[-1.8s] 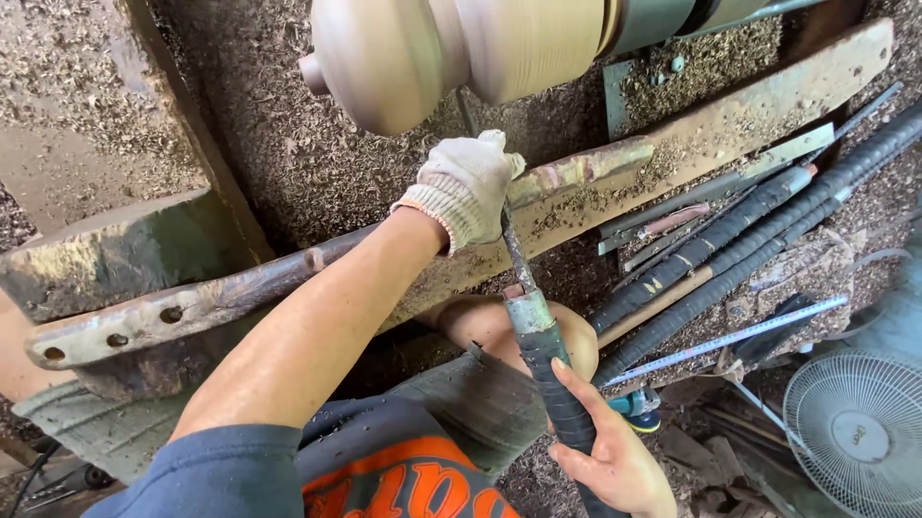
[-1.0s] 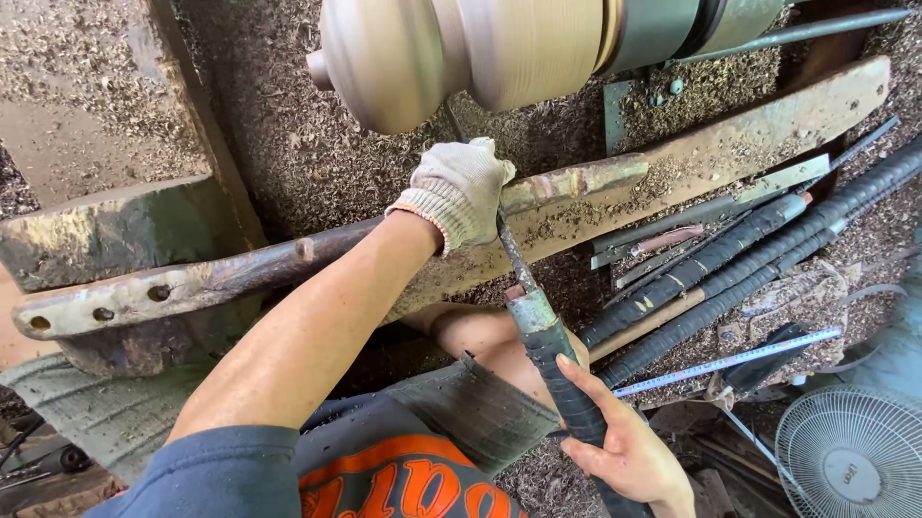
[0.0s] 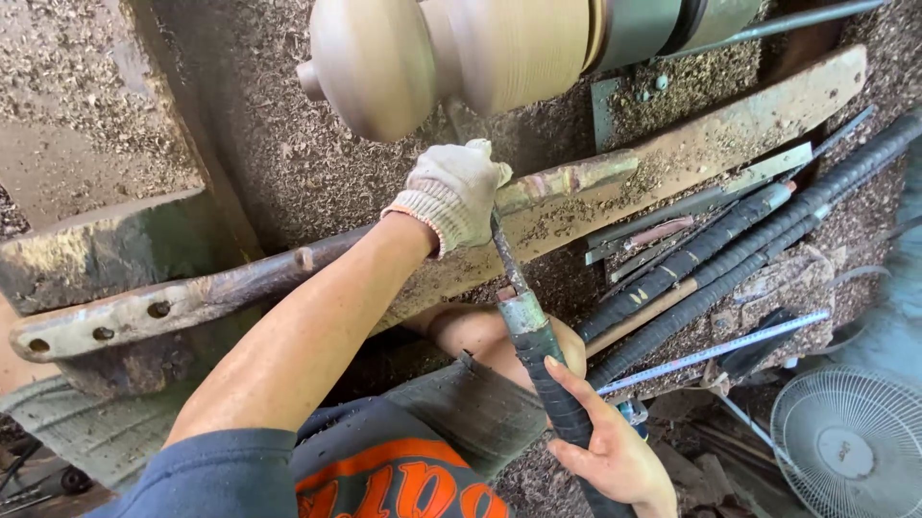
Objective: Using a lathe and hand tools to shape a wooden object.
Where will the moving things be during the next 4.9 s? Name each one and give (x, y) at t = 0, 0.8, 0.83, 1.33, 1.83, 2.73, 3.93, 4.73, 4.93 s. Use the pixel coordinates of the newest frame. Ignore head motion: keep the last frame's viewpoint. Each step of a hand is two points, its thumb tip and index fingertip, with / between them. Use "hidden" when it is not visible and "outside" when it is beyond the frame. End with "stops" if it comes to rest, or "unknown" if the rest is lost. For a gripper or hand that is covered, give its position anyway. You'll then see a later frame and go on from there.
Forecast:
long turning chisel with black wrapped handle: (523, 314) (523, 313) (523, 312) (532, 342) (616, 351) (537, 272) (525, 268) stops
left hand: (481, 213)/(494, 187) (487, 214)/(500, 185) (487, 213)/(502, 183) (511, 70)/outside unknown
right hand: (552, 454)/(550, 365) (547, 455)/(547, 366) (547, 454)/(546, 365) (557, 477)/(573, 384) (617, 474)/(621, 358) (590, 366)/(562, 266) (575, 353)/(546, 274) (590, 344)/(552, 269) (575, 347)/(539, 269)

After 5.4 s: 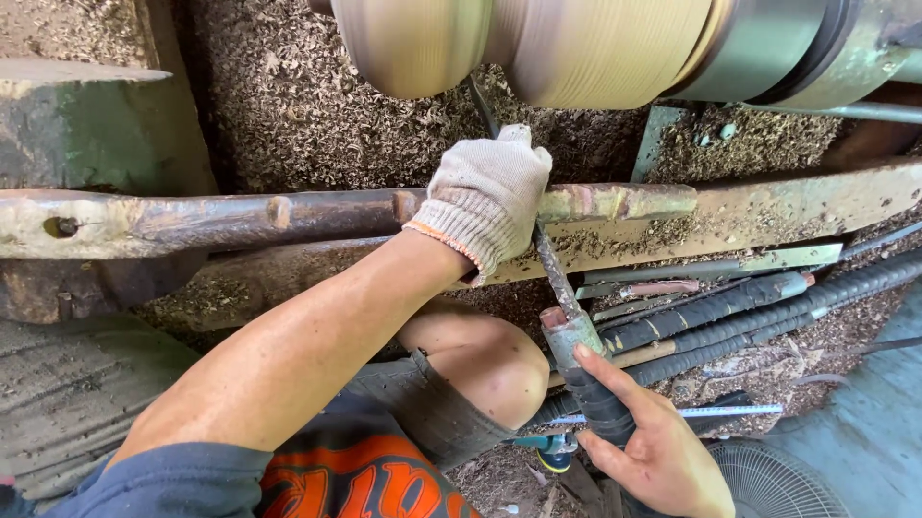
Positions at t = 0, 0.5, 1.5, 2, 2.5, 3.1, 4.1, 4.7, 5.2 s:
long turning chisel with black wrapped handle: (572, 338) (571, 340) (553, 345) (562, 372) (502, 404) (484, 375) hidden (422, 386) (422, 383)
wooden tool rest bar on a block: (187, 224) (187, 224) (187, 224) (187, 224) (187, 224) (187, 224) (97, 150) (91, 212) (91, 212)
left hand: (513, 208)/(520, 182) (514, 209)/(519, 183) (514, 211)/(524, 186) (526, 181)/(584, 158) (419, 23)/outside (480, 26)/outside (200, 236)/(309, 179) (439, 286)/(460, 254) (430, 286)/(438, 261)
right hand: (582, 440)/(584, 349) (580, 439)/(583, 351) (550, 447)/(564, 355) (551, 477)/(575, 393) (468, 490)/(527, 412) (449, 464)/(511, 381) unknown

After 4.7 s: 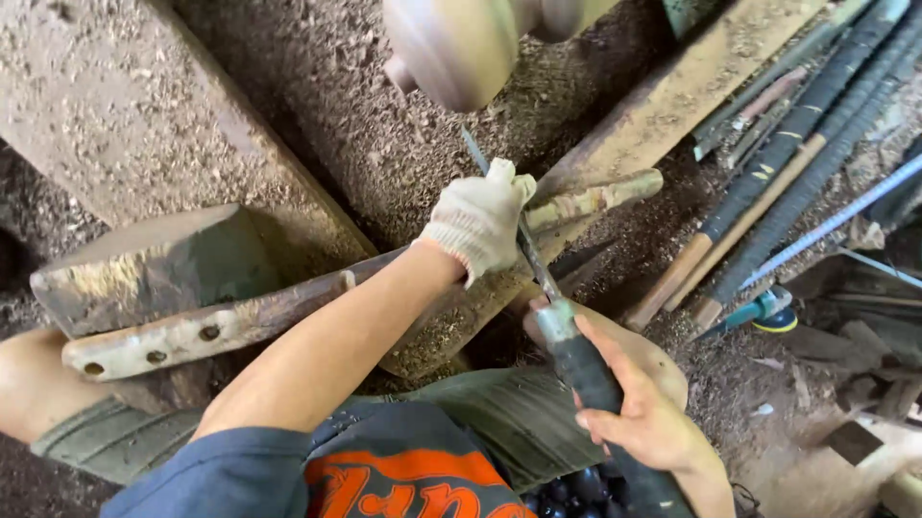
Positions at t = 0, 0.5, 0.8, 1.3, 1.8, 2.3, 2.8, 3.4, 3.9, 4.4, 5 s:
long turning chisel with black wrapped handle: (556, 321) (554, 318) (544, 323) (531, 330) (544, 323) (557, 317) (548, 323) (528, 332) (541, 325) (550, 320) (659, 337)
left hand: (514, 234)/(516, 198) (507, 239)/(502, 216) (505, 243)/(502, 213) (504, 251)/(513, 203) (507, 245)/(505, 212) (507, 241)/(497, 215) (507, 242)/(512, 205) (498, 251)/(516, 203) (496, 241)/(499, 210) (492, 244)/(483, 217) (498, 428)/(523, 384)
right hand: (585, 428)/(583, 328) (584, 418)/(578, 322) (566, 425)/(567, 334) (542, 432)/(547, 347) (567, 426)/(567, 337) (590, 415)/(581, 325) (567, 423)/(560, 347) (534, 432)/(536, 359) (556, 431)/(553, 352) (575, 416)/(564, 339) (653, 441)/(672, 362)

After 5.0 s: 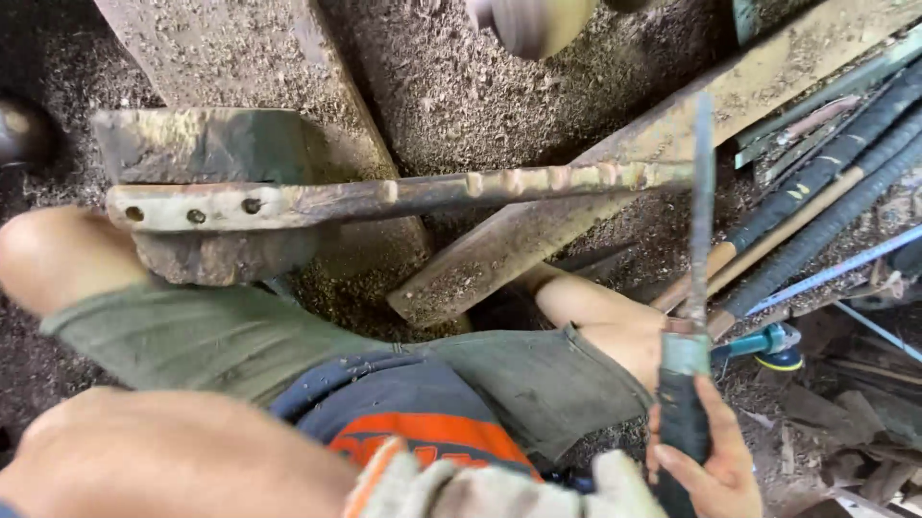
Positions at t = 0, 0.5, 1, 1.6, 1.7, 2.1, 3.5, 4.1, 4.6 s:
long turning chisel with black wrapped handle: (684, 354) (757, 367) outside (530, 373) (525, 347) (491, 331) (467, 279) (470, 286) (470, 275)
wooden tool rest bar on a block: (317, 203) (216, 159) outside (394, 3) outside (398, 14) stops
left hand: (515, 373)/(547, 333) (321, 221)/(375, 163) (382, 91)/(392, 94) (381, 88)/(410, 55) (388, 93)/(425, 50) (432, 90)/(465, 73) (461, 176)/(478, 153) (441, 165)/(455, 150) (449, 157)/(466, 146)
right hand: (661, 459)/(694, 383) (705, 491)/(803, 412) outside (515, 511)/(551, 403) (505, 480)/(542, 376) (494, 441)/(512, 381) (436, 399)/(477, 328) (447, 408)/(479, 329) (438, 395)/(475, 325)

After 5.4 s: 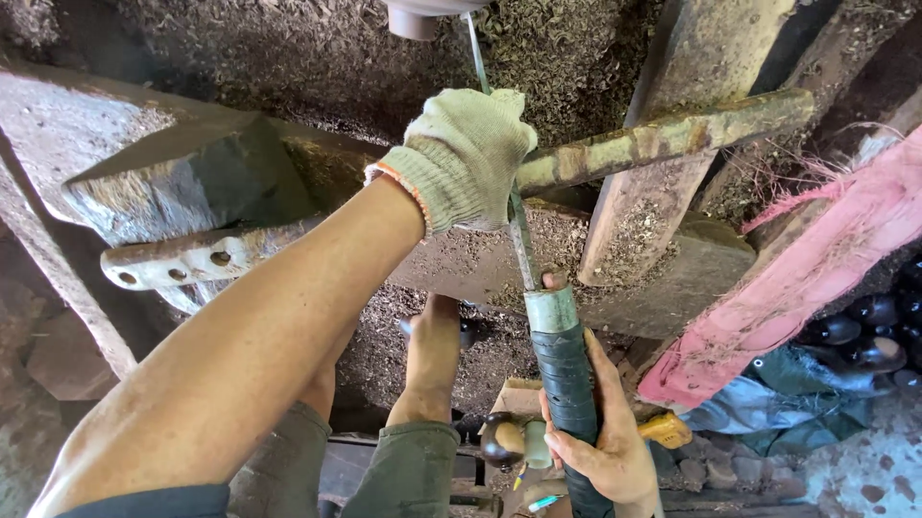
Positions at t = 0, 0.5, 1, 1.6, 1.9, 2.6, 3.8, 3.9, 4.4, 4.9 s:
long turning chisel with black wrapped handle: (550, 309) (553, 305) (523, 310) (530, 312) (531, 311) (531, 307) (512, 315) (508, 315) stops
left hand: (479, 183)/(489, 159) (474, 192)/(491, 157) (480, 185)/(485, 154) (446, 215)/(460, 185) (444, 220)/(452, 188) (446, 216)/(450, 181) (444, 212)/(459, 177) (443, 211)/(458, 180) (442, 215)/(461, 180) (443, 219)/(459, 182)
right hand: (554, 439)/(586, 337) (567, 435)/(594, 327) (531, 443)/(555, 332) (565, 439)/(569, 326) (570, 436)/(565, 323) (572, 430)/(567, 318) (523, 447)/(550, 337) (520, 448)/(547, 339) (504, 448)/(539, 337) (504, 447)/(540, 340)

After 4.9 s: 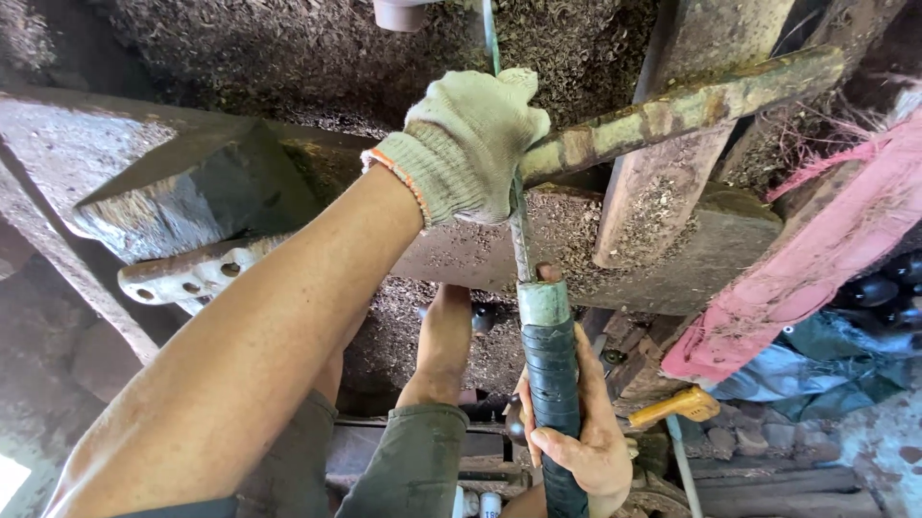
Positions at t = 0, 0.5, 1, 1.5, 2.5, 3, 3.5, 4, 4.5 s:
long turning chisel with black wrapped handle: (543, 302) (558, 299) (560, 296) (573, 291) (804, 276) (817, 255) outside outside (748, 340)
wooden tool rest bar on a block: (267, 242) (267, 242) (267, 242) (267, 242) (267, 242) (267, 242) (127, 15) (264, 173) (347, 271)
left hand: (483, 194)/(502, 153) (493, 184)/(509, 146) (470, 196)/(489, 154) (485, 190)/(499, 150) outside outside (411, 29)/outside (370, 143)/(370, 130) (473, 239)/(464, 166)
right hand: (541, 434)/(575, 324) (566, 436)/(594, 324) (585, 427)/(595, 314) (604, 421)/(611, 309) (739, 420)/(836, 338) (774, 381)/(872, 319) outside outside (755, 438)/(765, 314)

